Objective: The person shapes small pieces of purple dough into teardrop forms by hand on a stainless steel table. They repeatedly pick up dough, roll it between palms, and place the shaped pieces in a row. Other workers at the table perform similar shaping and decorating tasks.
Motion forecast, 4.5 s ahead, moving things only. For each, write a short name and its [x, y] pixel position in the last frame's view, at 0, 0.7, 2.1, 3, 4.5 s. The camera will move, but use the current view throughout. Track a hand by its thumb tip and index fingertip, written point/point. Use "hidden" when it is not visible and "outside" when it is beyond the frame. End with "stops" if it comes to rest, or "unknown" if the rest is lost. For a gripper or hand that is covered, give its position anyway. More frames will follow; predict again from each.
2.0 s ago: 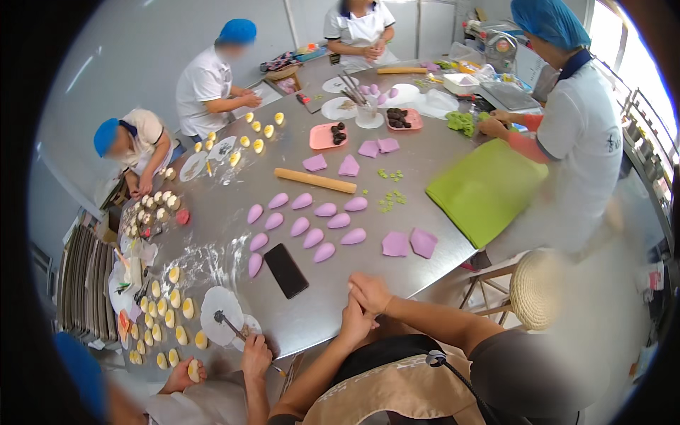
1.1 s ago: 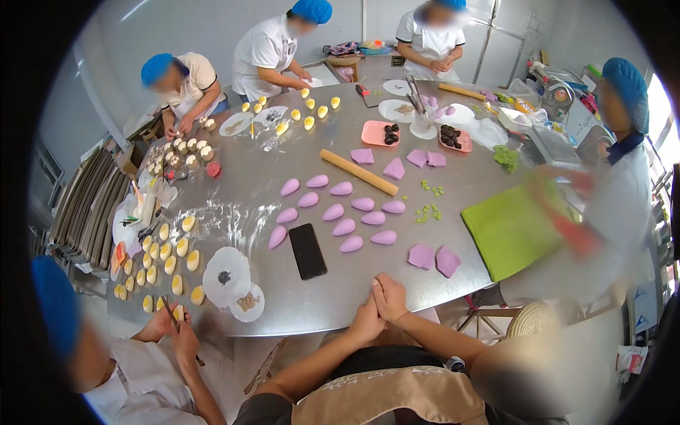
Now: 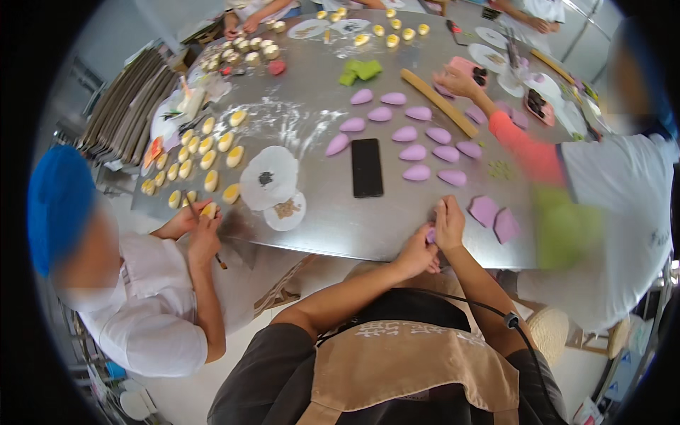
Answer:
right hand: [438, 202]/[437, 204] [432, 221]/[433, 225] [437, 201]/[438, 203] [439, 198]/[440, 201] [439, 210]/[437, 212]

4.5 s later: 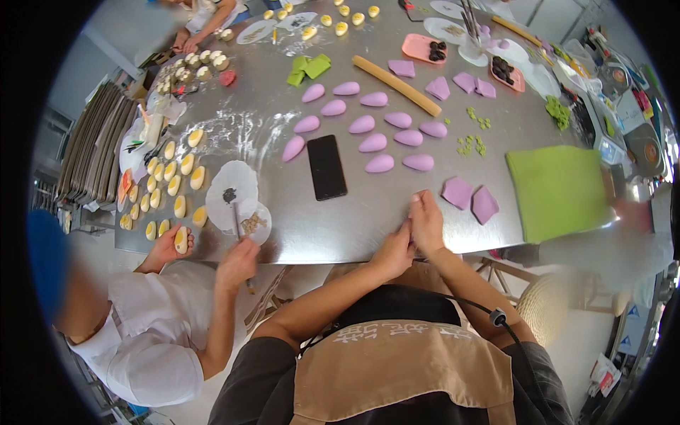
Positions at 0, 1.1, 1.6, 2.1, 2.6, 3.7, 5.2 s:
purple dough piece: hidden [406, 226] [406, 241] [403, 234] [397, 223] hidden hidden
left hand: [413, 240]/[414, 219] [414, 236]/[412, 218] [411, 242]/[413, 223] [407, 241]/[412, 222] [385, 214]/[385, 196] [420, 198]/[421, 181] [419, 226]/[425, 203]
right hand: [414, 199]/[413, 201] [410, 191]/[410, 196] [408, 203]/[407, 207] [410, 196]/[411, 199] [404, 190]/[399, 191] [458, 220]/[461, 218] [456, 221]/[459, 218]

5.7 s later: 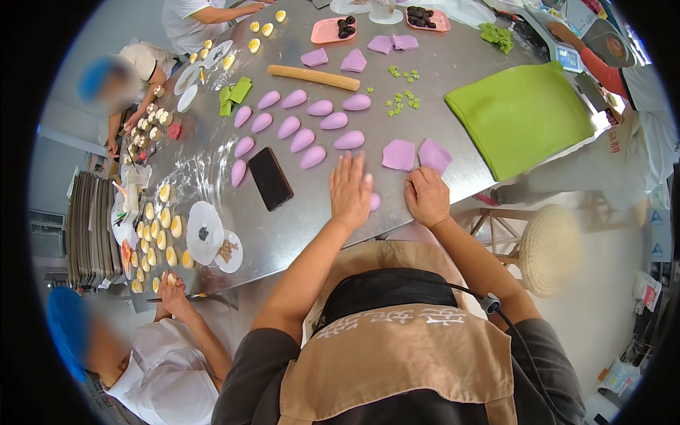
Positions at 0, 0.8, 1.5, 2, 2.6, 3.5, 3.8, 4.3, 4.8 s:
purple dough piece: [373, 202] [346, 218] [343, 195] [346, 203] [350, 208] [349, 225] hidden hidden hidden
left hand: [369, 183]/[361, 159] [337, 205]/[357, 210] [356, 206]/[350, 190] [353, 210]/[342, 191] [362, 219]/[342, 189] [323, 206]/[354, 209] [360, 202]/[355, 197] [368, 224]/[366, 205] [364, 194]/[361, 171]
right hand: [411, 184]/[411, 180] [414, 182]/[414, 178] [412, 182]/[413, 178] [413, 182]/[413, 178] [413, 182]/[413, 177] [346, 182]/[328, 194] [375, 180]/[374, 180] [376, 192]/[376, 187] [384, 181]/[384, 177]

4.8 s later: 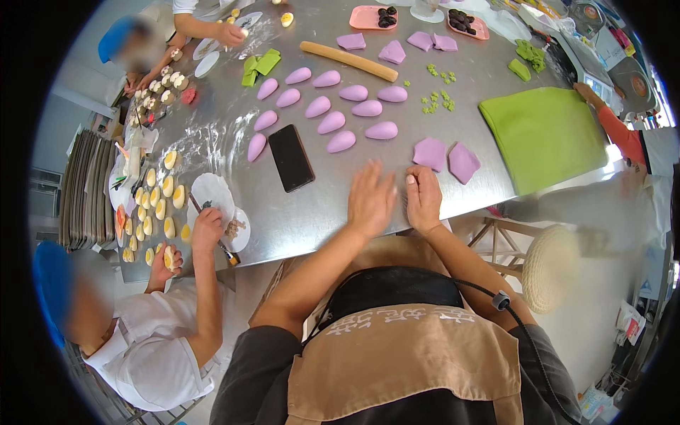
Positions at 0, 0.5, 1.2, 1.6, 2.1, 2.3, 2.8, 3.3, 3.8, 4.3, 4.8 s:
purple dough piece: hidden hidden hidden hidden [395, 196] hidden hidden hidden hidden hidden [378, 192]
left hand: [388, 188]/[389, 164] [394, 212]/[394, 189] [402, 194]/[399, 171] [401, 201]/[403, 179] [392, 177]/[388, 157] [406, 211]/[405, 190] [402, 204]/[399, 183] [389, 168]/[391, 172] [400, 177]/[396, 159] [396, 172]/[394, 159] [357, 198]/[357, 183]
right hand: [411, 178]/[411, 173] [411, 179]/[409, 174] [417, 177]/[413, 173] [412, 175]/[411, 171] [410, 173]/[408, 165] [406, 184]/[405, 167] [400, 194]/[397, 172] [405, 166]/[389, 149] [417, 174]/[409, 160] [415, 176]/[407, 172] [386, 204]/[384, 179]

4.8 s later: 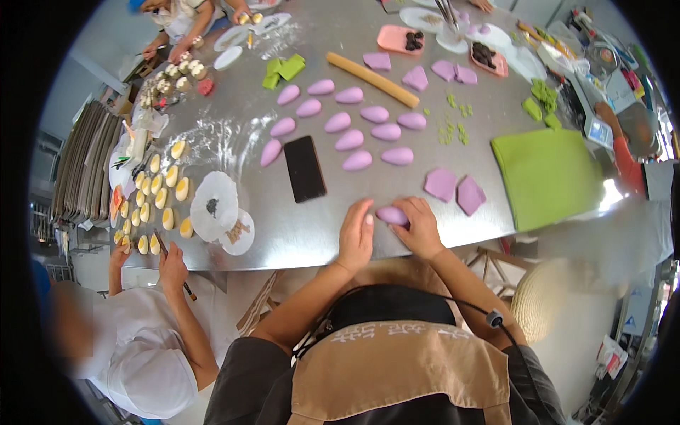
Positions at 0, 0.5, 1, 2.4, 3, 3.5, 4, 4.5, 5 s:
purple dough piece: [392, 216] [396, 211] [259, 93] [264, 105] stops
purple dough piece: [441, 184] [441, 184] [441, 184] [438, 185] [413, 225] [401, 226] [397, 228] [399, 229] [407, 228]
left hand: [369, 218]/[370, 202] [394, 225]/[395, 198] [266, 100]/[256, 97] [407, 204]/[402, 188] [400, 223]/[402, 211] [396, 230]/[398, 226] [400, 232]/[400, 232] [407, 233]/[402, 227] [415, 240]/[408, 224]
right hand: [394, 227]/[396, 202] [422, 225]/[426, 207] [420, 224]/[420, 216] [440, 191]/[446, 181] [426, 233]/[424, 219] [405, 222]/[417, 208] [400, 207]/[404, 211] [403, 194]/[405, 198] [409, 188]/[410, 189]

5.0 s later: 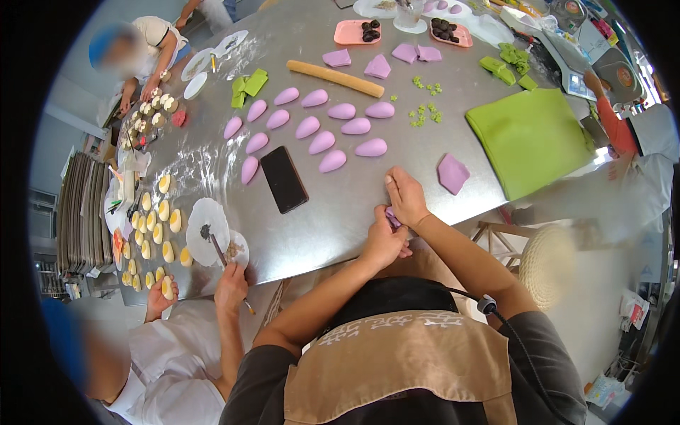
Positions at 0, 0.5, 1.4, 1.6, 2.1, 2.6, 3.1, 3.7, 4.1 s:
left hand: [404, 228]/[395, 214] [404, 220]/[399, 210] [401, 222]/[397, 204] [400, 226]/[397, 204] [403, 222]/[398, 203] [401, 222]/[398, 204] [401, 229]/[397, 203] [402, 220]/[396, 201] [402, 216]/[393, 197]
right hand: [388, 177]/[389, 179] [392, 170]/[392, 180] [390, 176]/[387, 184] [388, 178]/[390, 182] [389, 171]/[390, 176] [390, 177]/[391, 184] [388, 192]/[391, 195] [388, 173]/[390, 180] [387, 173]/[386, 179]

